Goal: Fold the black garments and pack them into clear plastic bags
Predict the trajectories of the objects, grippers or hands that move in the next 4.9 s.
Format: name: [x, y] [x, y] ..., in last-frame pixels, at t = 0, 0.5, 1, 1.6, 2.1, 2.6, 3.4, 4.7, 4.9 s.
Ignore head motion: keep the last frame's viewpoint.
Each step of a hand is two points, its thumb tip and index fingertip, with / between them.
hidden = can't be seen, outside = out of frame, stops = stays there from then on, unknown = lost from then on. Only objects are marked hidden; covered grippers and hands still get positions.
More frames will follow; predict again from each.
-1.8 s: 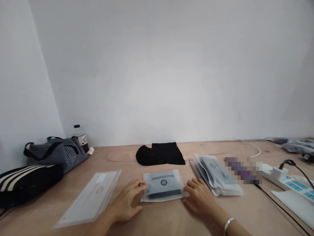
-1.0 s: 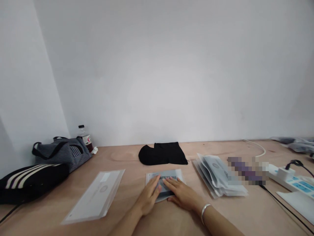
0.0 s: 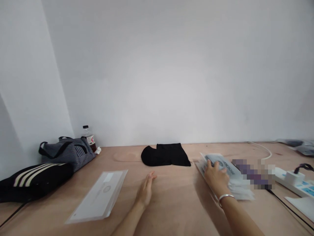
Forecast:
black balaclava garment: [166, 155] [166, 155] [165, 155] [165, 191] [167, 195] [166, 197] [164, 202] [165, 185] [165, 190]
left hand: [149, 175]/[153, 171] [158, 177]/[158, 173] [155, 170]/[155, 167] [141, 218]/[148, 221] [165, 205]/[166, 186] [164, 213]/[164, 190] [142, 225]/[148, 218] [163, 190]/[161, 177] [163, 196]/[161, 181]
right hand: [209, 168]/[208, 161] [183, 176]/[180, 171] [177, 171]/[177, 167] [205, 221]/[199, 221] [173, 213]/[170, 186] [177, 217]/[170, 192] [201, 218]/[197, 223] unknown

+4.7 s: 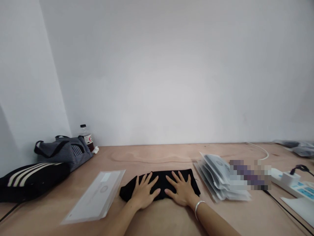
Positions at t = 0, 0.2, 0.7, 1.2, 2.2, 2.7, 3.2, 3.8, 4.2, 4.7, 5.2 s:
black balaclava garment: [162, 185] [162, 191] [159, 194] [161, 195] [173, 193] [172, 191] [171, 192] [171, 192] [162, 192] [163, 185] [166, 187]
left hand: [160, 190]/[158, 177] [160, 196]/[159, 181] [147, 186]/[147, 177] [135, 199]/[131, 192] [175, 208]/[172, 185] [178, 212]/[177, 190] [157, 220]/[147, 186] [154, 232]/[146, 189] [156, 233]/[146, 189] [155, 234]/[146, 189] [167, 205]/[167, 179]

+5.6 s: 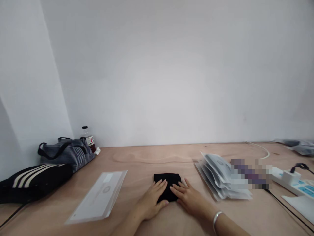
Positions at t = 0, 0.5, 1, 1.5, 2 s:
black balaclava garment: [167, 186] [166, 185] [168, 195] stops
left hand: [168, 203]/[169, 182] [162, 190]/[161, 174] [159, 180]/[159, 173] [166, 194]/[166, 179] [165, 190]/[165, 177]
right hand: [179, 201]/[169, 189] [178, 182]/[172, 176] [177, 180]/[175, 178] [170, 201]/[169, 182] [168, 200]/[166, 181]

